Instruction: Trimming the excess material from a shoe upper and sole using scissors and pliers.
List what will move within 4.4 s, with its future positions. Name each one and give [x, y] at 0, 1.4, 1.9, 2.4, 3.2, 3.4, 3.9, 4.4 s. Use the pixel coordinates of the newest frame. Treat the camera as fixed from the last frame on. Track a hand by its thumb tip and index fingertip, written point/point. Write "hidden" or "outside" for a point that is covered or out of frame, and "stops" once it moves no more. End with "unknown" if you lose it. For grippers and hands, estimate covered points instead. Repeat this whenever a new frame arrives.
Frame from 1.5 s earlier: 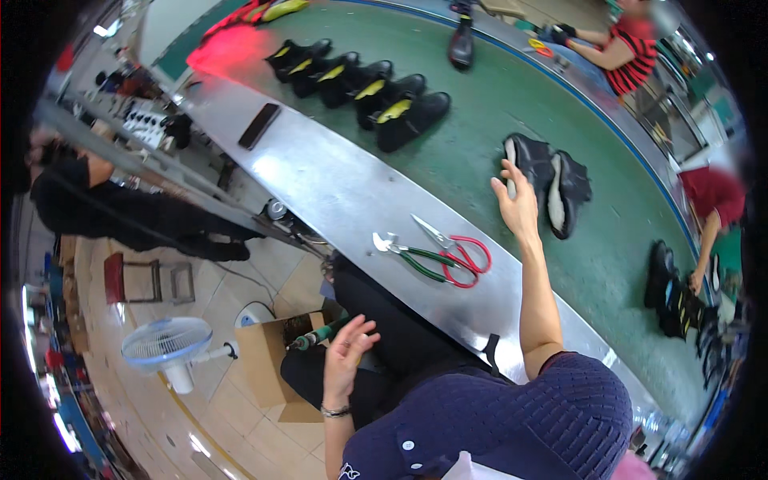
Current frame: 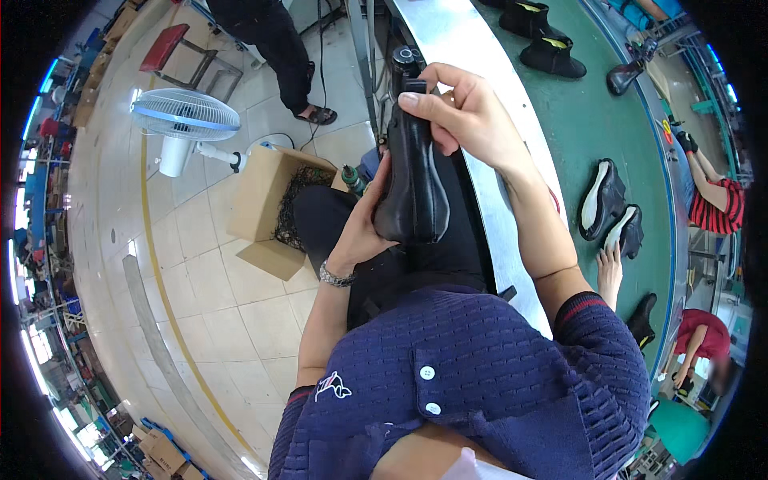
black leather shoe with white insole: [412, 174] [373, 203] [386, 207] [377, 213] [386, 218] [392, 212] stops
green-handled lasting pliers: hidden [407, 170] [360, 186] [350, 168] [345, 171] [343, 167] [350, 166] [346, 161]
left hand: [417, 240]/[386, 157] [336, 167]/[326, 158] [332, 166]/[324, 153] [321, 163]/[313, 149] [324, 164]/[319, 150] [329, 161]/[326, 146] [323, 165]/[325, 152] [329, 173]/[331, 156]
right hand: [409, 99]/[417, 108] [416, 190]/[406, 153] [381, 185]/[364, 167] [369, 177]/[359, 159] [382, 194]/[365, 150] [368, 174]/[371, 151] [379, 183]/[374, 149] [390, 184]/[380, 153]

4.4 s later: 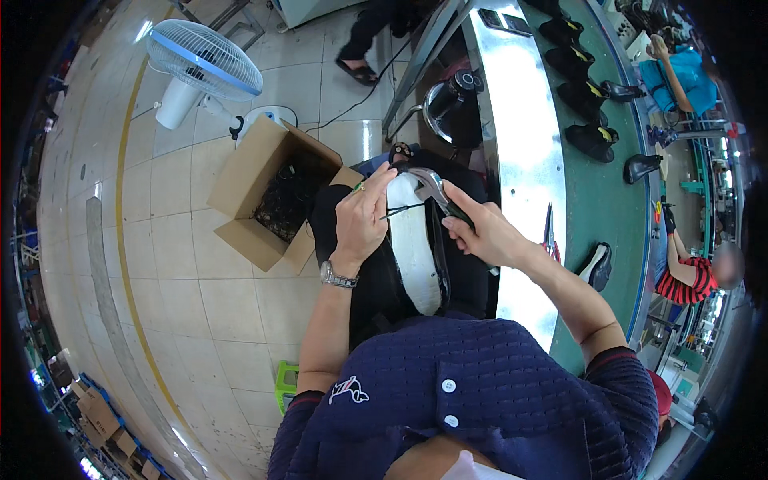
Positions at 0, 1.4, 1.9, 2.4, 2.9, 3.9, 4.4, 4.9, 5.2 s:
black leather shoe with white insole: [415, 238] [412, 237] [419, 230] [415, 224] [419, 241] [422, 234] [422, 314] [418, 220] [429, 207]
green-handled lasting pliers: [445, 202] [434, 187] [528, 202] stops
red-handled scissors: [550, 238] [550, 238] [550, 238] [544, 247] [503, 273] [467, 268] [486, 253] [526, 225] hidden
left hand: [384, 187]/[392, 170] [379, 180]/[373, 163] [406, 156]/[413, 157] [407, 150]/[412, 143] [412, 207]/[403, 191] [394, 203]/[391, 202] [404, 212]/[397, 216] [458, 218]/[456, 188] [466, 212]/[459, 201]
right hand: [449, 222]/[443, 184] [438, 192]/[428, 149] [525, 205]/[538, 185] [521, 232]/[523, 224] [512, 243]/[480, 262] [464, 255]/[461, 282] [498, 228]/[469, 250] [505, 208]/[475, 193] [527, 215]/[541, 196]

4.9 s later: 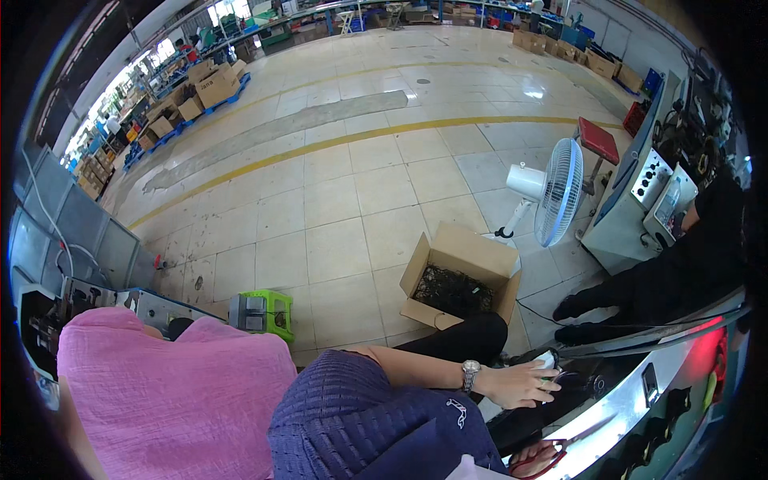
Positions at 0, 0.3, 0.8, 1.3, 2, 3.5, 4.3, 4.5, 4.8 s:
black leather shoe with white insole: [518, 386] [523, 393] [562, 397] [564, 392] [559, 400] [546, 396] [550, 386] [547, 395] [546, 395]
green-handled lasting pliers: [533, 465] [533, 465] [533, 465] [534, 464] [535, 464] [583, 417] [584, 419] [560, 438] [563, 441]
red-handled scissors: [540, 456] hidden hidden hidden outside stops
left hand: [530, 410]/[548, 400] [529, 417]/[532, 411] [571, 405]/[576, 398] [584, 394]/[580, 387] [587, 398]/[579, 392] [531, 418]/[563, 407] [536, 410]/[567, 393] [533, 418]/[564, 400] [535, 419]/[564, 399]
right hand: [532, 447]/[529, 426] outside [540, 458]/[559, 461] [539, 450]/[553, 455] [535, 469]/[557, 458] [572, 430]/[596, 421] [580, 423]/[601, 415] [558, 439]/[576, 426] [564, 437]/[582, 424]

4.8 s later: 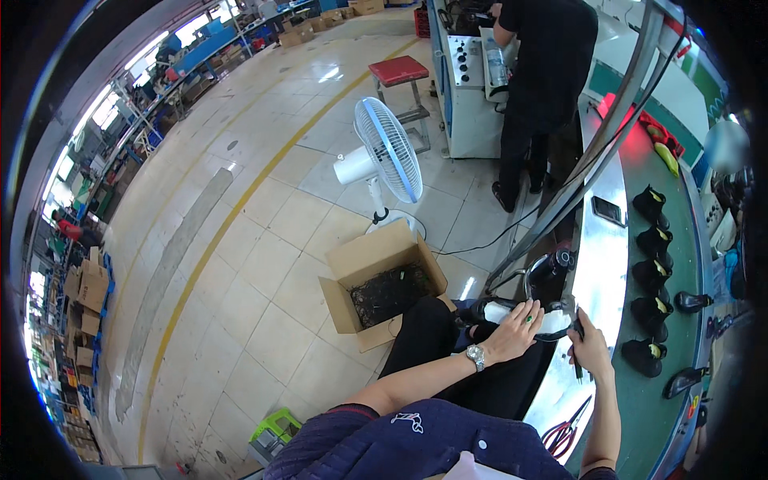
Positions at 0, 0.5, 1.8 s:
green-handled lasting pliers: [576, 332] [570, 335] [573, 292]
left hand: [533, 341]/[540, 309] [540, 337]/[546, 306] [519, 325]/[530, 301]
right hand: [571, 334]/[578, 308] [567, 332]/[580, 306] [563, 310]/[582, 282]

